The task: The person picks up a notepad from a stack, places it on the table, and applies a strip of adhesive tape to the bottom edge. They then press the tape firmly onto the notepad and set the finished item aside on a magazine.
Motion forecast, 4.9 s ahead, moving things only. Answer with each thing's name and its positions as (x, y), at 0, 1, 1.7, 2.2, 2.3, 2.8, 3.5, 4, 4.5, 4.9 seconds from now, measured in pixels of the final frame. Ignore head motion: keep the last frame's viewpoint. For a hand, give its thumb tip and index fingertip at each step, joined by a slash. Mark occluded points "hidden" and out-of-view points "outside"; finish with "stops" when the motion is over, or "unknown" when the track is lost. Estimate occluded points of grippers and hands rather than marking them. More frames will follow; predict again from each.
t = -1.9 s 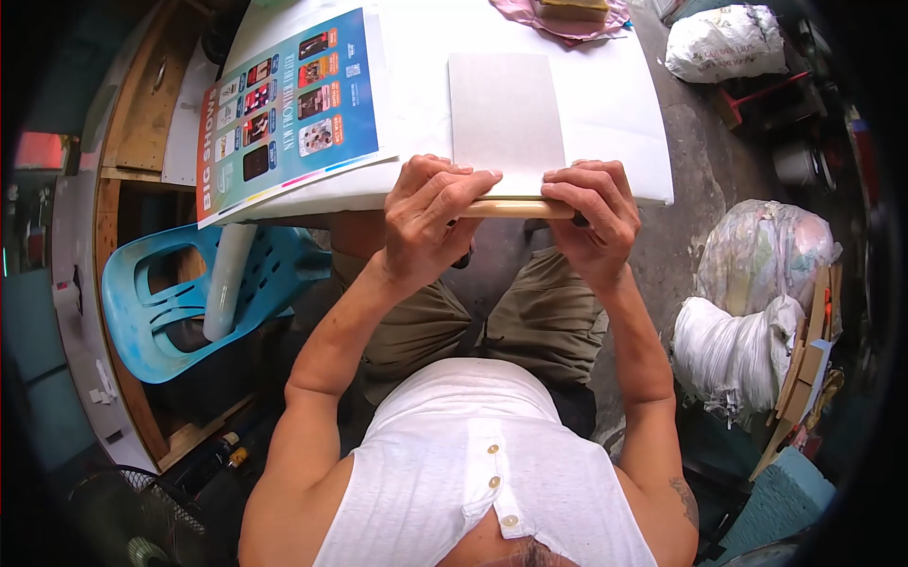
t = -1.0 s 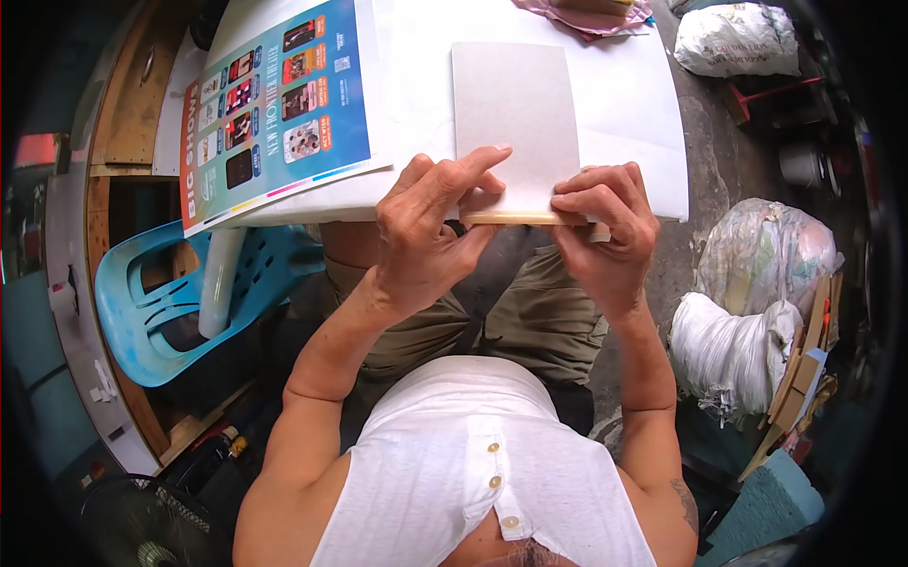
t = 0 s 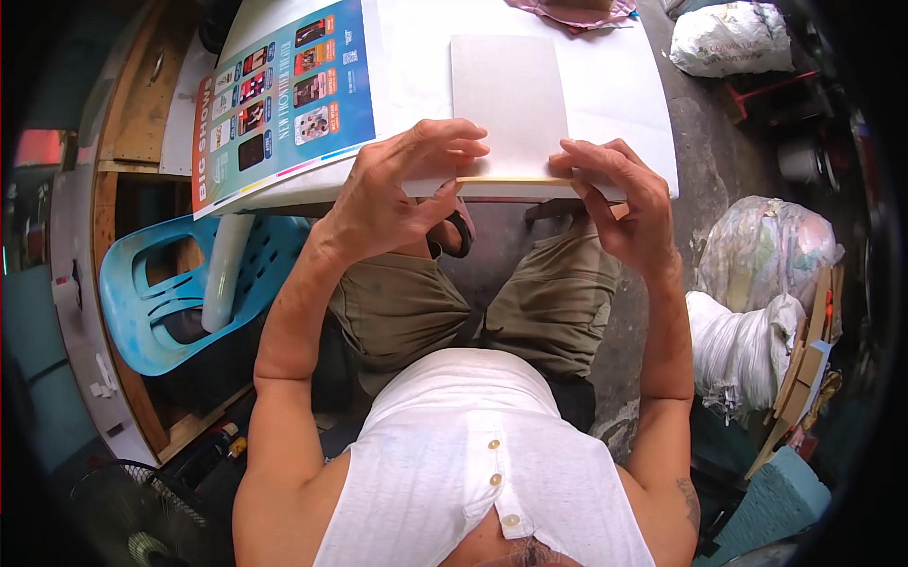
left hand: (454, 186)/(479, 132) (463, 170)/(456, 162) (463, 170)/(457, 165) (460, 169)/(459, 165) (459, 171)/(459, 164) (440, 149)/(447, 121) (497, 171)/(488, 158) (494, 167)/(481, 156) (521, 214)/(539, 189) (466, 192)/(486, 163)
right hand: (580, 190)/(564, 145) (576, 167)/(578, 163) (569, 168)/(579, 164) (567, 166)/(577, 163) (568, 164)/(572, 158) (593, 148)/(589, 120) (534, 166)/(542, 162) (538, 162)/(538, 153) (562, 171)/(567, 130) (562, 163)/(561, 127)

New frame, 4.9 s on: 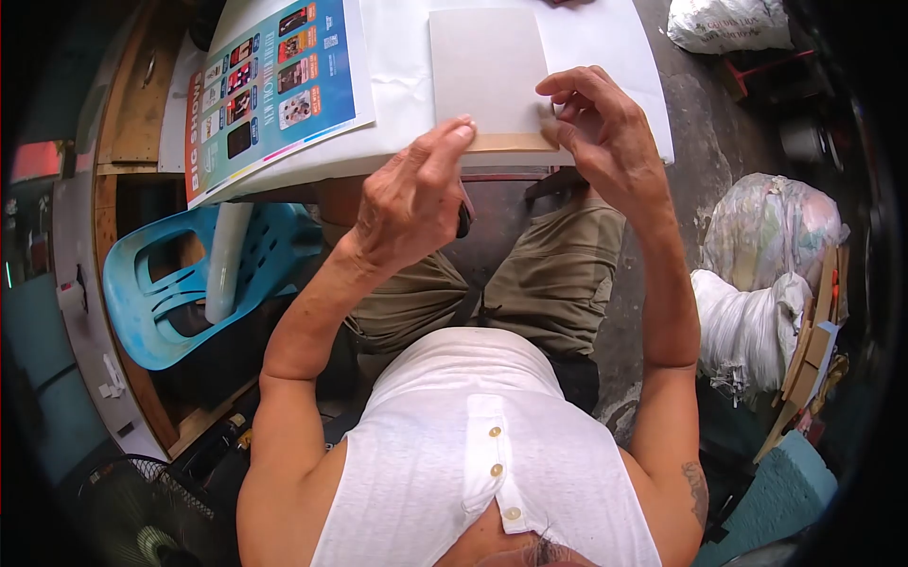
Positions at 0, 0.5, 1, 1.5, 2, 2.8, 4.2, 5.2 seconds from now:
grey-backed notepad with taped edge: (491, 78) (490, 78) (490, 74) (490, 74) (490, 74) (369, 74) (252, 98) (252, 98)
left hand: (450, 163)/(463, 129) (492, 161)/(495, 145) (536, 163)/(552, 144) (430, 169)/(432, 152) (425, 163)/(420, 140) (267, 93)/(207, 52) unknown
right hand: (547, 129)/(543, 92) (525, 138)/(534, 81) (557, 137)/(560, 77) (554, 136)/(557, 86) (588, 148)/(605, 125) (466, 68)/(450, 39) (368, 94)/(372, 31) (616, 155)/(647, 131)

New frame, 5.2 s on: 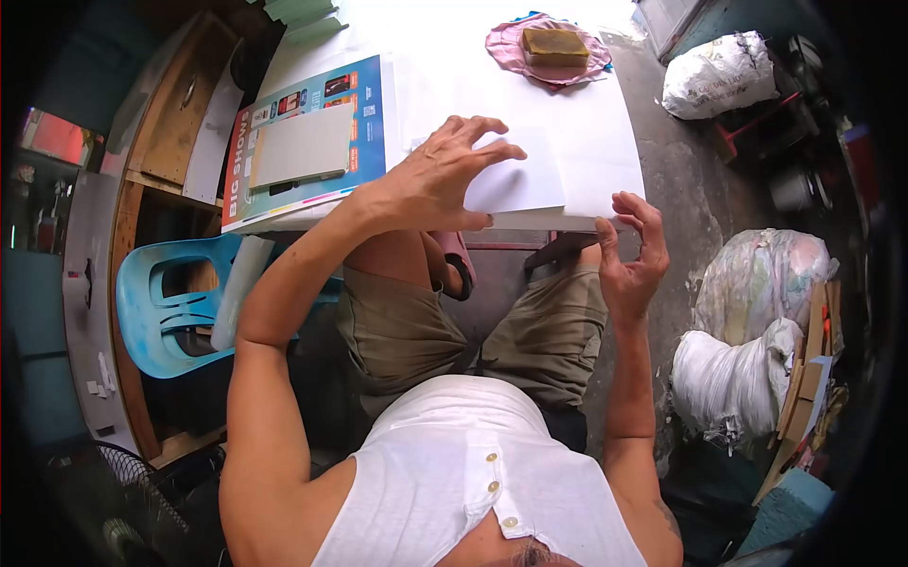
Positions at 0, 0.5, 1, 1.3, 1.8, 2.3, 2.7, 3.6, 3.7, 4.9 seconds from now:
white notepad with grey back: (504, 173) (527, 165) (522, 163) (521, 162) (522, 166) (475, 149) (484, 141) stops
brown paper tape strip: hidden hidden (488, 186) (485, 192) (499, 283) (525, 227) (534, 175) (554, 43) (558, 43) (563, 37)
left hand: (482, 219)/(524, 156) (521, 192)/(541, 129) (501, 158)/(520, 107) (503, 152)/(520, 103) (481, 164)/(478, 111) (458, 217)/(447, 164) (537, 166)/(546, 163) (520, 12)/(507, 11) (528, 23)/(516, 13) (568, 72)/(566, 2)
right hand: (596, 219)/(621, 197) (571, 226)/(591, 199) (505, 197)/(510, 161) (516, 189)/(503, 171) (516, 262)/(525, 231) (544, 222)/(543, 195) (570, 167)/(564, 118) (590, 50)/(590, 56) stops

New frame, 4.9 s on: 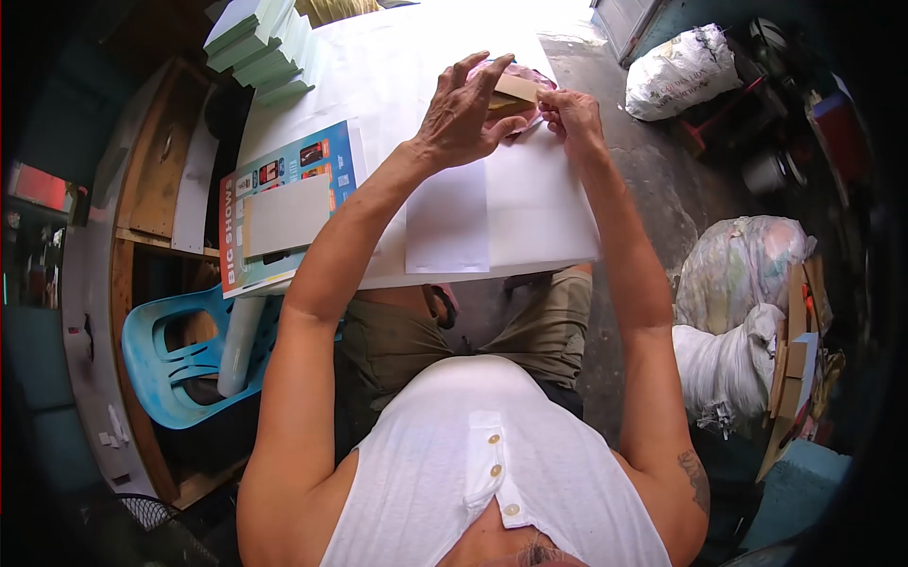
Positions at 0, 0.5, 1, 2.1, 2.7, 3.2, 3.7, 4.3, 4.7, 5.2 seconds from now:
brown paper tape strip: (515, 88) (510, 89) (545, 102) (510, 86) (525, 99) (570, 143) (482, 313) (471, 287) (459, 279) (458, 274)
left hand: (520, 126)/(515, 59) (537, 160)/(534, 84) (532, 153)/(525, 77) (505, 87)/(467, 38) (533, 145)/(536, 73) (476, 66)/(465, 44) (423, 267)/(421, 222) (411, 284)/(407, 274) (422, 279)/(423, 283) (418, 275)/(417, 288)
right hand: (544, 91)/(542, 96) (537, 98)/(536, 105) (579, 114)/(576, 119) (536, 99)/(539, 106) (550, 112)/(549, 119) (602, 165)/(606, 167) (527, 302)/(531, 300) (512, 277)/(518, 282) (503, 274)/(507, 282) (500, 265)/(504, 276)

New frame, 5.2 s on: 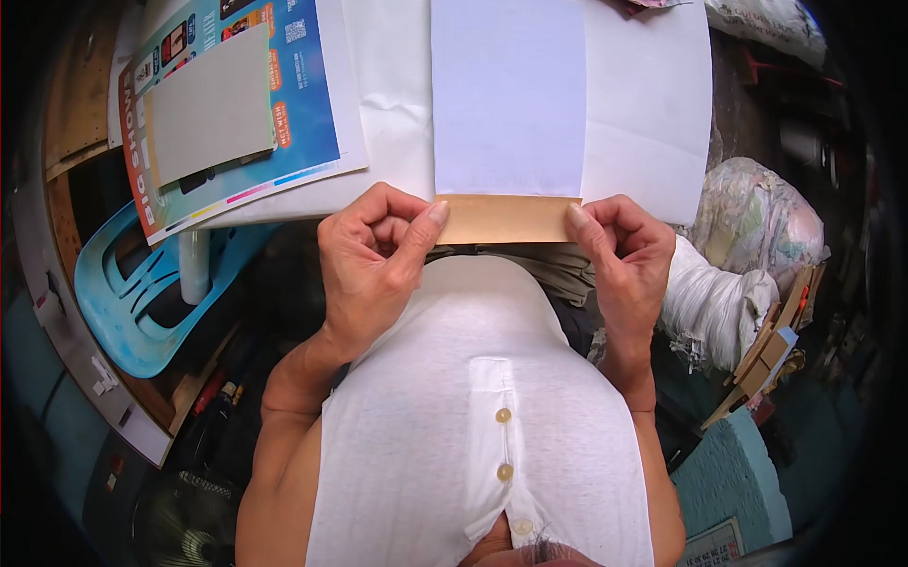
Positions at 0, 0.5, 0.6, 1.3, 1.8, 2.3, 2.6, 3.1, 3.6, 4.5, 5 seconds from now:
white notepad with grey back: (509, 94) (509, 94) (509, 94) (509, 94) (509, 94) (509, 94) (509, 94) (512, 98) (519, 96) (532, 171) (519, 180)
brown paper tape strip: (506, 218) (506, 218) (506, 219) (508, 218) (508, 218) (505, 215) (508, 212) (516, 212) (509, 198) (587, 254) (611, 247)
left hand: (435, 207)/(433, 227) (436, 205)/(429, 229) (436, 204)/(428, 228) (435, 206)/(430, 229) (440, 206)/(432, 231) (441, 201)/(430, 228) (426, 206)/(406, 226) (495, 192)/(538, 78) (501, 186)/(582, 85) (492, 137)/(484, 27) (606, 217)/(682, 181)

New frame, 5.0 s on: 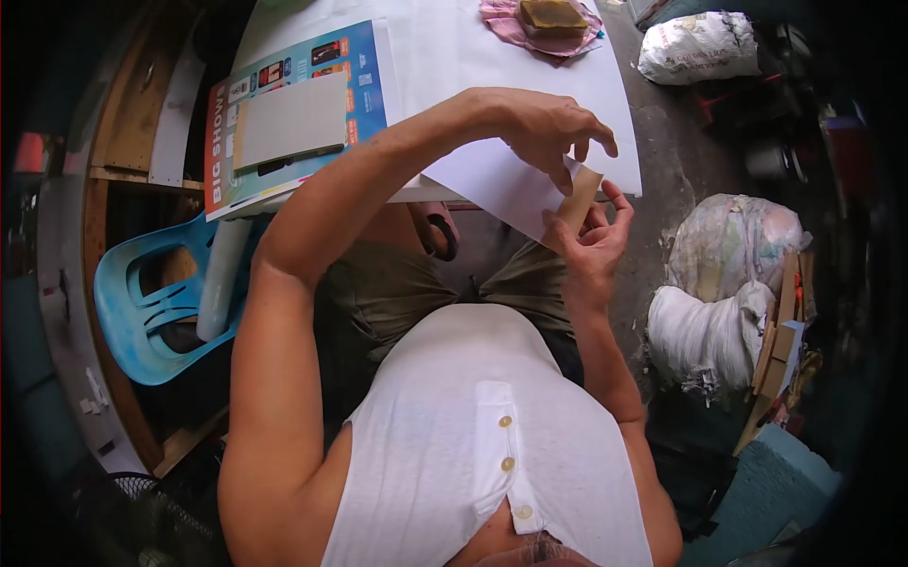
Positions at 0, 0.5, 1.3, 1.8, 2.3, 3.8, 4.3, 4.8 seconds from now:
white notepad with grey back: (504, 177) (528, 88) (501, 117) stops
brown paper tape strip: (575, 206) (600, 52) (507, 184) (507, 188) (506, 188) (503, 175) stops
left hand: (565, 184)/(610, 149) (578, 31)/outside (477, 180)/(488, 166) (474, 186)/(485, 162) (476, 189)/(490, 156) (462, 167)/(456, 163) stops
right hand: (551, 214)/(603, 183) (611, 92)/(650, 62) (536, 178)/(541, 169) (540, 184)/(544, 149) (536, 187)/(541, 142) (546, 167)/(546, 167) (544, 174)/(548, 170) (541, 172)/(549, 169)

